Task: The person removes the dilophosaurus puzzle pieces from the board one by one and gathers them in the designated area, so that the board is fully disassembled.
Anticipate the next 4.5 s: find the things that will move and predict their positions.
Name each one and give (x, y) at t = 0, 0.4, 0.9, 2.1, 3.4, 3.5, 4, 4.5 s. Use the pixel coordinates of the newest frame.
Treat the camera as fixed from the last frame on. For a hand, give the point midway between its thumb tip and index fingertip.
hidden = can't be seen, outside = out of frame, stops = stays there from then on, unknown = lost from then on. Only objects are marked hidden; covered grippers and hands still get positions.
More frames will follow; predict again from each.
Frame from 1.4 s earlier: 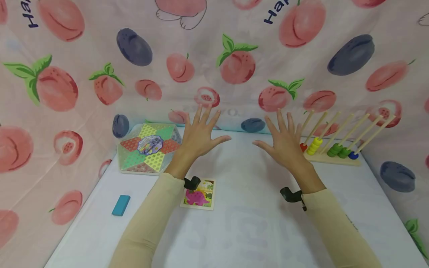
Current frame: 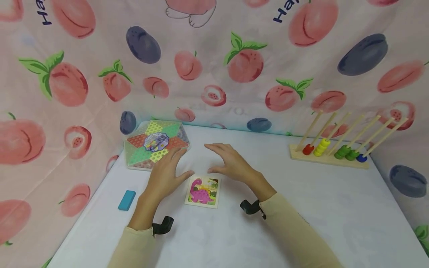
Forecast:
puzzle piece with pink dinosaur head: (196, 182) (196, 182) (196, 182) (203, 180) (205, 177) (204, 177) (216, 164) (239, 147)
left hand: (192, 160) (192, 184) (196, 191) (199, 193) stops
right hand: (207, 159) (200, 174) (201, 180) (204, 177) (205, 177) (205, 177) (215, 162) (239, 146)

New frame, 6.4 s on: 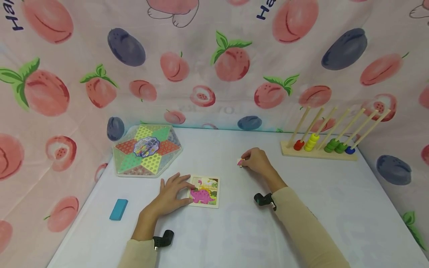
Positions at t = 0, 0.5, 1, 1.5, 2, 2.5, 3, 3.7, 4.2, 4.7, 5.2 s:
right hand: (242, 161) (242, 161) (240, 156) (227, 156) (209, 172) (203, 180) stops

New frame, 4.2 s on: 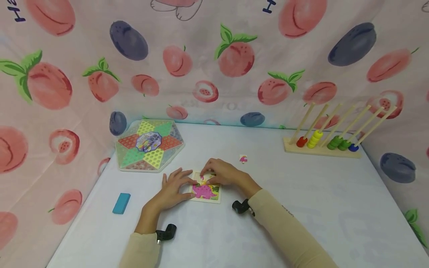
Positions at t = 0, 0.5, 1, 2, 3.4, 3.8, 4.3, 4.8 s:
cream puzzle piece with pink tab: (206, 177) (207, 177) (207, 176) (212, 166) (262, 150) (258, 154) (255, 158) (256, 158)
right hand: (205, 179) (205, 179) (205, 179) (210, 168) (262, 150) (260, 154) (256, 158) (259, 158)

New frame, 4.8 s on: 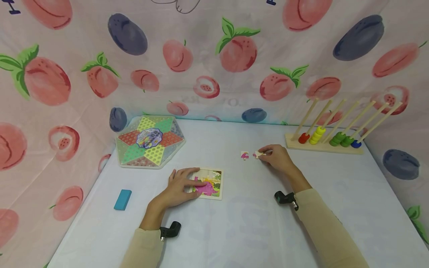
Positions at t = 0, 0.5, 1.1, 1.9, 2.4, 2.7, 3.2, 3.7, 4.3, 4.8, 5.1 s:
right hand: (260, 155) (260, 155) (261, 156) (259, 151) (242, 154) (227, 165) (214, 175) (213, 180) stops

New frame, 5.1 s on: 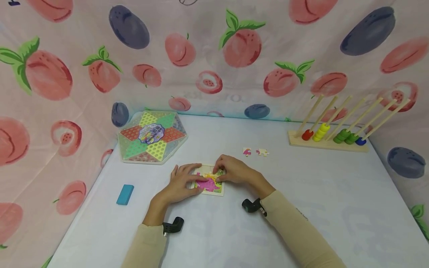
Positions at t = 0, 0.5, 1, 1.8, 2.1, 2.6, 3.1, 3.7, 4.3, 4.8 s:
puzzle piece with green and brown foliage: (220, 172) (219, 172) (219, 171) (220, 171) (220, 170) (225, 160) (256, 147) (277, 145) (280, 153) (280, 153)
right hand: (216, 178) (216, 177) (216, 176) (217, 177) (216, 176) (223, 163) (254, 146) (278, 146) (281, 152) (281, 152)

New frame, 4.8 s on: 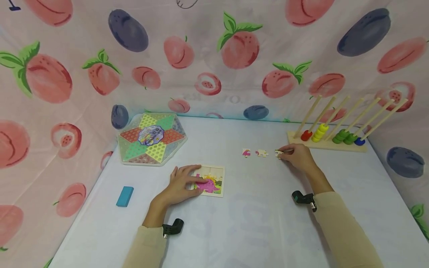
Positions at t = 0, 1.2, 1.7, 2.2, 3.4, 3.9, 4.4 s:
right hand: (280, 153) (280, 152) (269, 149) (236, 155) (205, 176) stops

